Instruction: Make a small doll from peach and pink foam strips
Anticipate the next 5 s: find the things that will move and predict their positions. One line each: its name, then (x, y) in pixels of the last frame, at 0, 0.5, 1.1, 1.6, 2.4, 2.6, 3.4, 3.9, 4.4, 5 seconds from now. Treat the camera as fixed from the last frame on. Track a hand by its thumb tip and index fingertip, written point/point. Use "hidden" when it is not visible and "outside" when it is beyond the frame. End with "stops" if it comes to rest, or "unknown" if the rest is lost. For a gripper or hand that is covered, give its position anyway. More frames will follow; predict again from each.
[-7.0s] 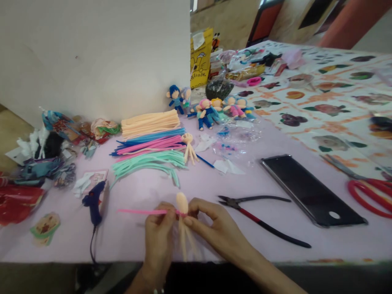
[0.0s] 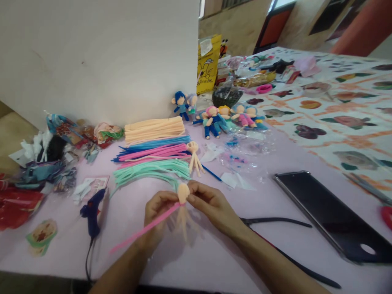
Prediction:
peach doll figure with pink strip: (183, 197) (180, 206) (178, 206) (182, 212) (180, 220) (180, 221) (182, 218) (182, 214) (182, 211) (182, 207)
left hand: (174, 203)/(177, 200) (184, 212)/(182, 209) (185, 208)/(181, 210) (184, 221)/(177, 210) (188, 227)/(178, 225) (185, 231)/(173, 224) (186, 228)/(175, 222) (186, 221)/(178, 219) (187, 220)/(179, 215) (187, 218)/(177, 209)
right hand: (185, 192)/(189, 202) (183, 197)/(187, 205) (182, 203)/(184, 209) (183, 213)/(191, 219) (184, 223)/(192, 227) (183, 223)/(192, 228) (184, 213)/(192, 223) (184, 209)/(186, 219) (187, 206)/(188, 215) (187, 203)/(187, 211)

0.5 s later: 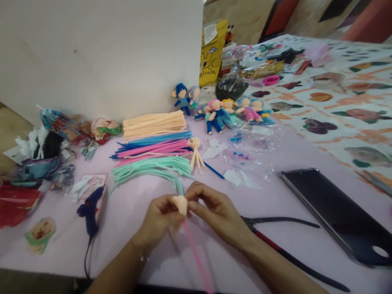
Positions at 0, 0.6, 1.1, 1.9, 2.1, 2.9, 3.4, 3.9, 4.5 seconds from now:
peach doll figure with pink strip: (181, 207) (180, 207) (183, 214) (181, 223) (181, 224) (183, 221) (183, 216) (184, 213) (183, 208)
left hand: (185, 213)/(183, 209) (186, 209)/(183, 211) (186, 223)/(178, 211) (190, 231)/(180, 227) (187, 235)/(174, 226) (188, 231)/(176, 224) (188, 224)/(179, 221) (189, 222)/(180, 216) (189, 220)/(178, 209)
right hand: (185, 199)/(189, 206) (183, 205)/(185, 210) (184, 215)/(193, 221) (186, 226)/(194, 231) (185, 226)/(194, 232) (186, 216)/(194, 226) (185, 212)/(188, 221) (189, 208)/(190, 217) (189, 205)/(188, 212)

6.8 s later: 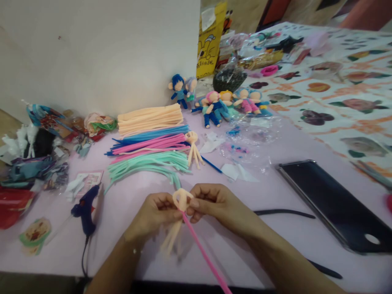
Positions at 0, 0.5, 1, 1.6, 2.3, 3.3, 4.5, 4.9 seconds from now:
right hand: (187, 202)/(190, 207) (184, 203)/(188, 208) (182, 199)/(186, 205) (186, 204)/(185, 209) (184, 195)/(188, 204) (188, 193)/(194, 208) (191, 201)/(191, 210) (191, 204)/(196, 212)

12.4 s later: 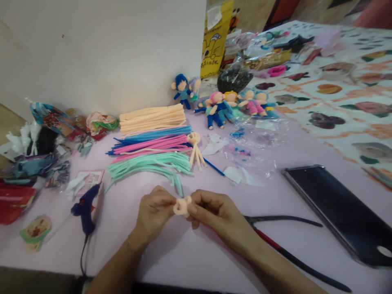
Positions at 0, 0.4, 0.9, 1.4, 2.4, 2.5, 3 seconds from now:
peach doll figure with pink strip: (182, 207) (181, 205) (184, 207) (175, 199) (183, 201) stops
right hand: (184, 202)/(187, 213) (186, 199)/(188, 213) (183, 201)/(192, 215) (191, 195)/(191, 193) (190, 197)/(190, 200) (189, 195)/(191, 201) (193, 193)/(198, 204)

